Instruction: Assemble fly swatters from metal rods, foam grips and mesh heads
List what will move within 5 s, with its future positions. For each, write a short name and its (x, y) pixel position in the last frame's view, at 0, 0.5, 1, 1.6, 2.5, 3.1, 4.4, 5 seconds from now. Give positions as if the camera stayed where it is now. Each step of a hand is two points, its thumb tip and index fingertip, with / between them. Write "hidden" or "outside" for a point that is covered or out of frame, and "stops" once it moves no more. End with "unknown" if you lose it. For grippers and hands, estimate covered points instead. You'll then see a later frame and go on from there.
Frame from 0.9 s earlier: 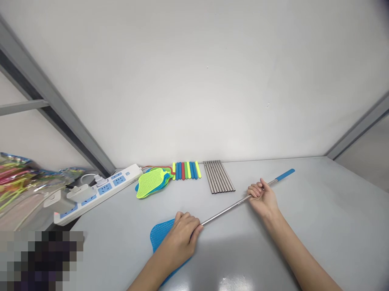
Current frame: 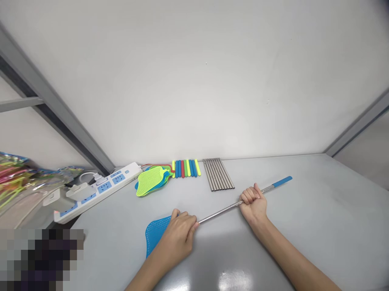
left hand: (197, 224)/(192, 237) (197, 225)/(193, 240) (200, 223)/(197, 237) (200, 223)/(197, 236) (201, 225)/(198, 238) (200, 221)/(197, 227) (202, 226)/(200, 235) (203, 227)/(200, 241)
right hand: (256, 184)/(258, 199) (251, 188)/(254, 203) (248, 189)/(251, 202) (251, 186)/(254, 198) (249, 189)/(251, 201) (248, 189)/(252, 200) (241, 186)/(245, 197) (244, 189)/(248, 203)

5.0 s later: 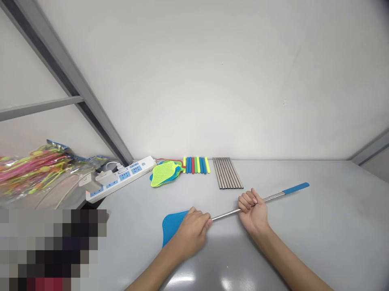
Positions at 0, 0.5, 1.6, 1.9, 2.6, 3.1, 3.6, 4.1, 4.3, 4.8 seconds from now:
blue fly swatter with metal rod: (235, 212) (234, 214) (236, 220) (235, 215) (235, 208) (236, 205) (226, 206) (225, 210) (225, 214) (227, 216)
left hand: (210, 220)/(207, 233) (208, 220)/(207, 233) (211, 226)/(212, 238) (214, 221)/(211, 232) (205, 209)/(210, 209) (225, 228)/(233, 229) (190, 200)/(200, 203) (182, 198)/(188, 202) (177, 198)/(185, 204) (181, 197)/(189, 202)
right hand: (253, 188)/(257, 203) (251, 194)/(254, 208) (244, 202)/(246, 218) (242, 198)/(244, 212) (236, 196)/(234, 203) (236, 195)/(229, 201) (235, 195)/(229, 202) (223, 202)/(224, 224) (221, 205)/(222, 229) (221, 208)/(223, 229)

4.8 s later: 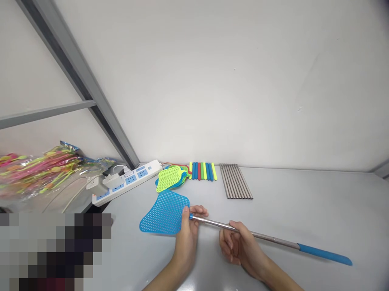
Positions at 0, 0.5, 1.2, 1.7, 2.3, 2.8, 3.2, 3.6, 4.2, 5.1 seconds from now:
blue fly swatter with metal rod: (238, 231) (238, 228) (243, 230) (246, 228) (249, 220) (250, 216) (249, 215) (248, 218) (249, 219) (247, 221)
left hand: (188, 206)/(197, 212) (192, 213)/(204, 221) (200, 216)/(214, 225) (206, 212)/(219, 222) (196, 208)/(213, 210) (191, 204)/(206, 204) (201, 204)/(207, 204) (203, 205)/(212, 207) (202, 205)/(213, 207) (205, 212)/(221, 211)
right hand: (231, 221)/(233, 245) (231, 222)/(236, 244) (233, 223)/(239, 245) (234, 220)/(239, 243) (232, 210)/(240, 229) (239, 205)/(240, 225) (238, 206)/(239, 225) (238, 208)/(239, 229) (237, 209)/(237, 232) (237, 213)/(240, 241)

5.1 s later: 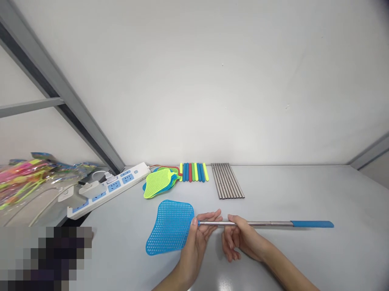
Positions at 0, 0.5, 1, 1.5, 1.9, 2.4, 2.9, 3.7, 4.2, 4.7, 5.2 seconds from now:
blue fly swatter with metal rod: (239, 224) (236, 226) (236, 227) (229, 222) (223, 219) (226, 219) (229, 220) (229, 223) (228, 226) (226, 218) (223, 213)
left hand: (196, 218)/(213, 216) (199, 220)/(216, 217) (202, 222)/(219, 215) (192, 215)/(204, 215) (184, 212)/(198, 211) (190, 210)/(199, 211) (195, 211)/(211, 211) (196, 216)/(214, 213) (197, 218)/(216, 215) (200, 213)/(213, 214) (195, 213)/(206, 213)
right hand: (229, 216)/(233, 246) (227, 217)/(230, 248) (224, 218)/(227, 252) (225, 215)/(231, 231) (229, 213)/(234, 228) (230, 210)/(232, 233) (233, 212)/(236, 239) (230, 218)/(236, 247) (228, 218)/(232, 250) (230, 207)/(231, 230) (244, 197)/(246, 211)

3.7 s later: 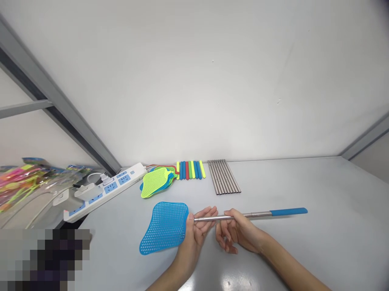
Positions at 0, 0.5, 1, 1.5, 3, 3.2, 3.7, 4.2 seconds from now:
blue fly swatter with metal rod: (226, 217) (225, 220) (222, 212) (219, 208) (213, 208) (213, 211) (211, 228) (204, 228)
left hand: (193, 212)/(211, 208) (194, 214)/(213, 211) (196, 209)/(210, 210) (191, 210)/(202, 208) (186, 211)/(199, 209) (193, 211)/(201, 210) (191, 229)/(206, 225) (182, 225)/(198, 227)
right hand: (226, 213)/(232, 239) (224, 213)/(228, 243) (226, 202)/(227, 223) (240, 191)/(241, 204) (257, 185)/(263, 193) (257, 189)/(264, 198) (253, 193)/(260, 206) (250, 200)/(256, 215)

